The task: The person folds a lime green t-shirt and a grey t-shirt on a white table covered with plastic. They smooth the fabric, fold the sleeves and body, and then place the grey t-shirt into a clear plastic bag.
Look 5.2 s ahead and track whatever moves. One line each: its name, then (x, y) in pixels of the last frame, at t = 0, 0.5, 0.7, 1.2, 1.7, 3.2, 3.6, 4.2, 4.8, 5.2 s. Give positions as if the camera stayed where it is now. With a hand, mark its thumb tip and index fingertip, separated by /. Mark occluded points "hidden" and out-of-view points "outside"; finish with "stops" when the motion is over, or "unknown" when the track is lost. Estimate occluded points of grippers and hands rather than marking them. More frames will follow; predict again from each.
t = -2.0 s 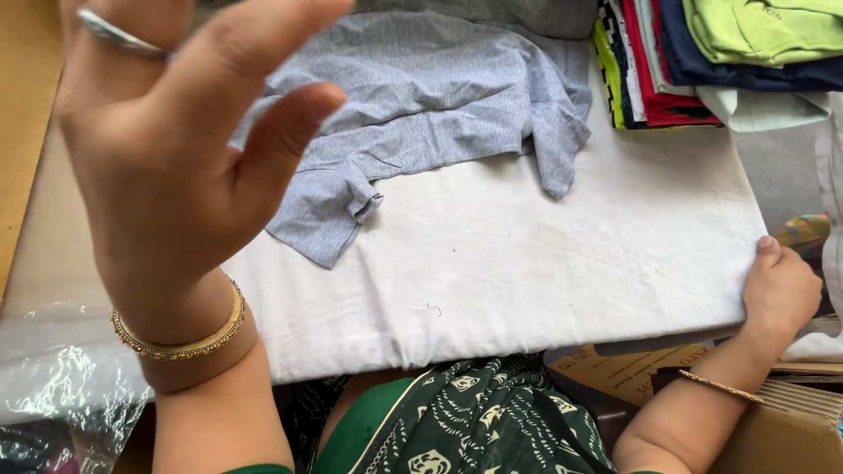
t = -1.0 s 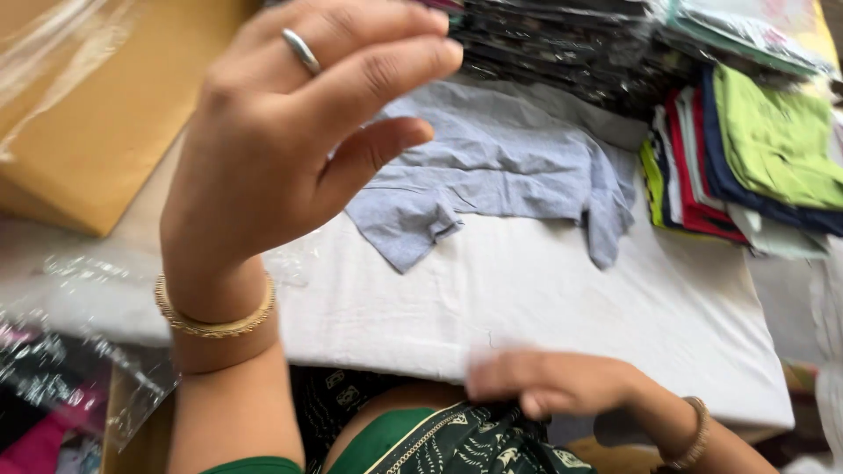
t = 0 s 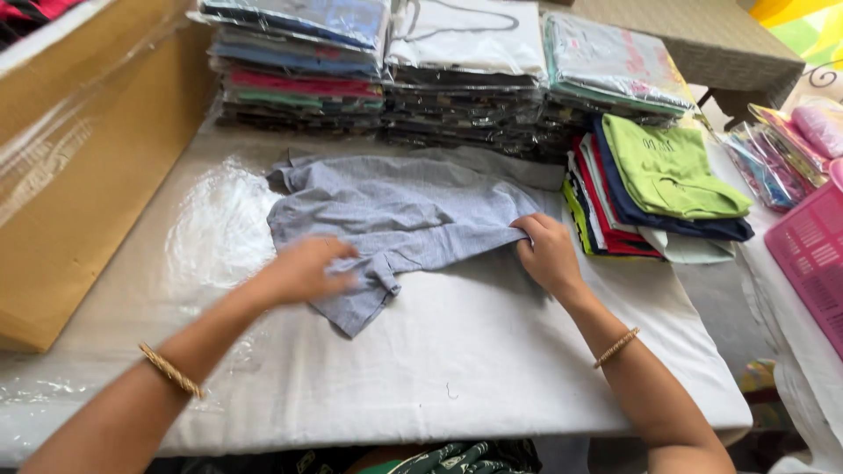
grey printed t-shirt: (408, 217) (390, 169) (387, 143) (446, 113) (391, 232) (392, 244) (401, 251) (383, 261) (396, 251) (393, 245)
left hand: (350, 277)/(353, 255) (181, 154)/(193, 144) (152, 106)/(159, 85) outside (67, 240)/(91, 239) (364, 289)/(368, 251) (293, 187)/(283, 169) (317, 161)/(306, 148) (293, 134)/(284, 130) (302, 140)/(291, 128)
right hand: (524, 236)/(513, 226) (577, 210)/(569, 194) (694, 187)/(678, 169) (743, 64)/(727, 49) (659, 311)/(651, 297) (468, 323)/(449, 280) (536, 211)/(531, 203) (512, 254)/(504, 243) (546, 179)/(547, 175) (535, 184)/(538, 177)

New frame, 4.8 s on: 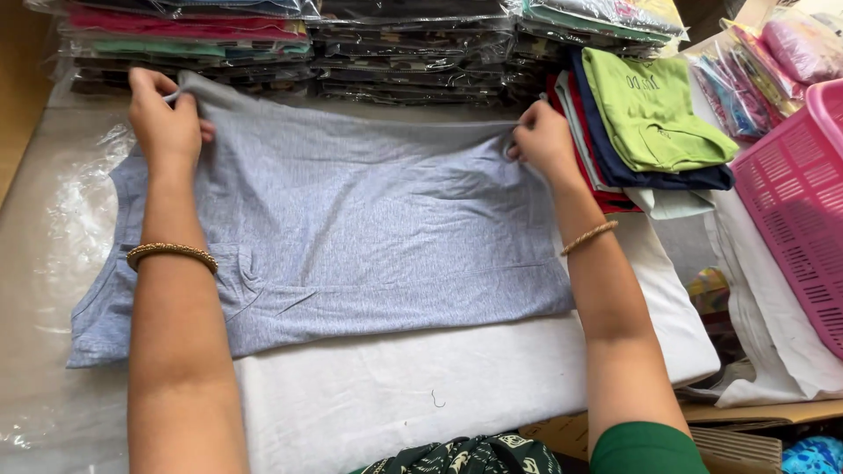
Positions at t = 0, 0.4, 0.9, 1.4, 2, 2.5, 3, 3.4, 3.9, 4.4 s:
grey printed t-shirt: (349, 230) (343, 220) (354, 213) (365, 257) (368, 253) (365, 250) (341, 254) (352, 244) (351, 214) (352, 221)
left hand: (187, 93)/(172, 88) (202, 98)/(183, 82) (212, 83)/(213, 67) (105, 209)/(125, 178) (148, 161)/(136, 127) (159, 164)/(143, 133) (263, 191)/(257, 159) (159, 169)/(148, 155) (148, 150)/(126, 123) (224, 170)/(211, 141)
right hand: (515, 133)/(516, 127) (500, 135)/(501, 127) (504, 125)/(504, 120) (539, 193)/(531, 186) (484, 202)/(480, 173) (489, 191)/(504, 160) (393, 209)/(404, 171) (525, 182)/(531, 166) (521, 147)/(531, 129) (428, 191)/(432, 157)

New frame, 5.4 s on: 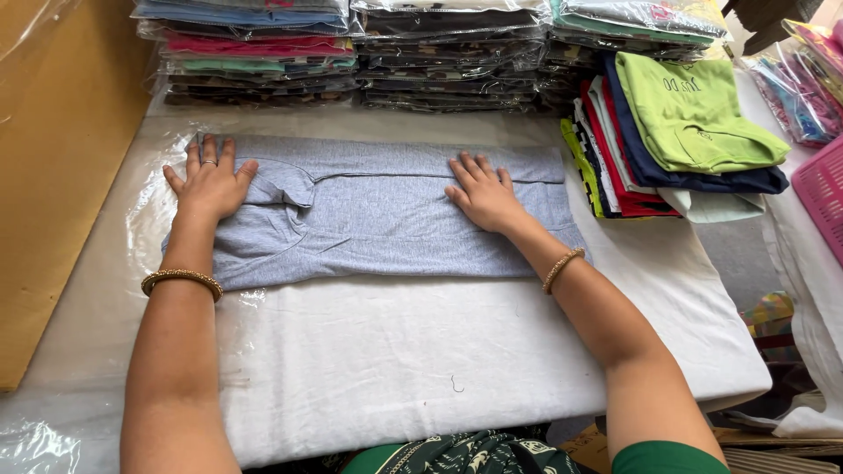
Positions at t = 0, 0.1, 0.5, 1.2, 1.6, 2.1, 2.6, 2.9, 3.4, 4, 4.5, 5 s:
grey printed t-shirt: (375, 211) (378, 210) (392, 201) (377, 204) (377, 208) (381, 207) (383, 213) (385, 211) (395, 215) (389, 224) (394, 220) (397, 210)
left hand: (254, 161)/(228, 138) (253, 162)/(227, 139) (185, 115)/(208, 130) (184, 264)/(159, 227) (182, 278)/(174, 245) (206, 189)/(215, 169) (203, 163)/(222, 159) (169, 144)/(188, 142) (216, 230)/(210, 211) (214, 195)/(209, 179) (212, 196)/(209, 182) (285, 221)/(285, 195)
right hand: (457, 180)/(466, 153) (475, 177)/(490, 151) (518, 186)/(526, 161) (572, 279)/(563, 256) (590, 267)/(580, 259) (398, 284)/(379, 260) (292, 213)/(264, 210) (291, 217)/(277, 215) (316, 225)/(313, 220) (282, 232)/(257, 174) (291, 224)/(286, 194) (288, 215)/(274, 178)

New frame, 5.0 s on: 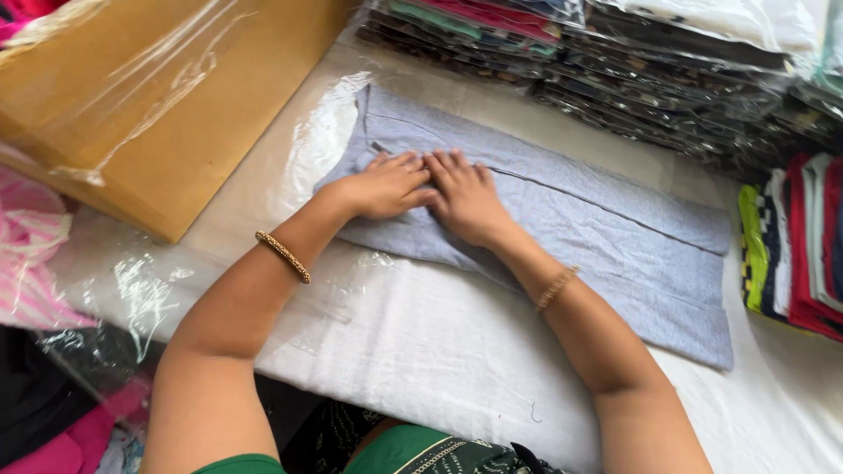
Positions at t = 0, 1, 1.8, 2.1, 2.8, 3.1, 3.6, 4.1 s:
grey printed t-shirt: (533, 221) (532, 215) (528, 218) (501, 206) (490, 200) (484, 195) (469, 196) (472, 202)
left hand: (426, 192)/(432, 168) (466, 261)/(491, 234) (498, 318)/(531, 278) (645, 359)/(650, 343) (675, 325)/(680, 311) (648, 332)/(648, 316) (650, 338)/(669, 329) (614, 282)/(598, 273)
right hand: (433, 189)/(434, 151) (577, 309)/(568, 261) (667, 309)/(665, 267) (717, 218)/(718, 201) (674, 193)/(693, 172) (642, 182)/(653, 179) (672, 209)/(651, 192) (659, 167)/(656, 159)

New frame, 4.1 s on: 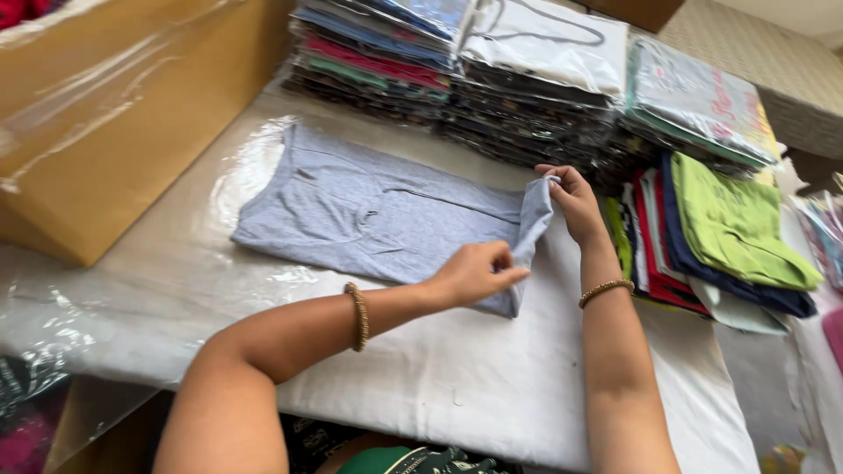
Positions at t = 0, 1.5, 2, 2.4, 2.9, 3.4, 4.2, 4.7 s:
grey printed t-shirt: (395, 221) (401, 153) (529, 190) (513, 246) (494, 251) (494, 259) (500, 250) (500, 247)
left hand: (519, 276)/(505, 270) (287, 149)/(289, 133) (486, 85)/(506, 67) (418, 284)/(454, 288) (496, 224)/(494, 198) (440, 179)/(436, 171) (448, 171)/(444, 160) (446, 168)/(443, 158)
right hand: (547, 182)/(543, 175) (497, 75)/(510, 38) (655, 165)/(668, 132) (595, 323)/(584, 298) (509, 236)/(514, 208) (556, 219)/(556, 212) (504, 258)/(493, 227) (503, 257)/(493, 226)

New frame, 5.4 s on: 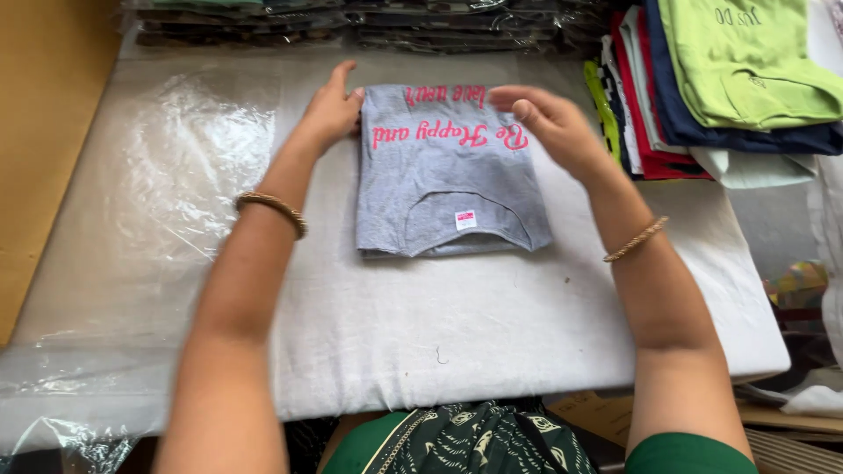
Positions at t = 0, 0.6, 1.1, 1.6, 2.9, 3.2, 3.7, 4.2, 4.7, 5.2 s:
left hand: (361, 89)/(352, 63) (384, 197)/(378, 153) (363, 199)/(375, 172) (377, 204)/(392, 176) (367, 226)/(375, 209) (364, 237)/(379, 222) (394, 238)/(391, 202) (378, 153)/(378, 132) (367, 98)/(354, 93) (422, 138)/(410, 107)
right hand: (514, 114)/(493, 103) (541, 187)/(538, 185) (543, 191)/(540, 185) (543, 192)/(541, 185) (408, 243)/(420, 245) (416, 250)/(423, 248) (446, 224)/(423, 213) (412, 252)/(394, 205) (414, 259)/(395, 214) (467, 139)/(465, 104)

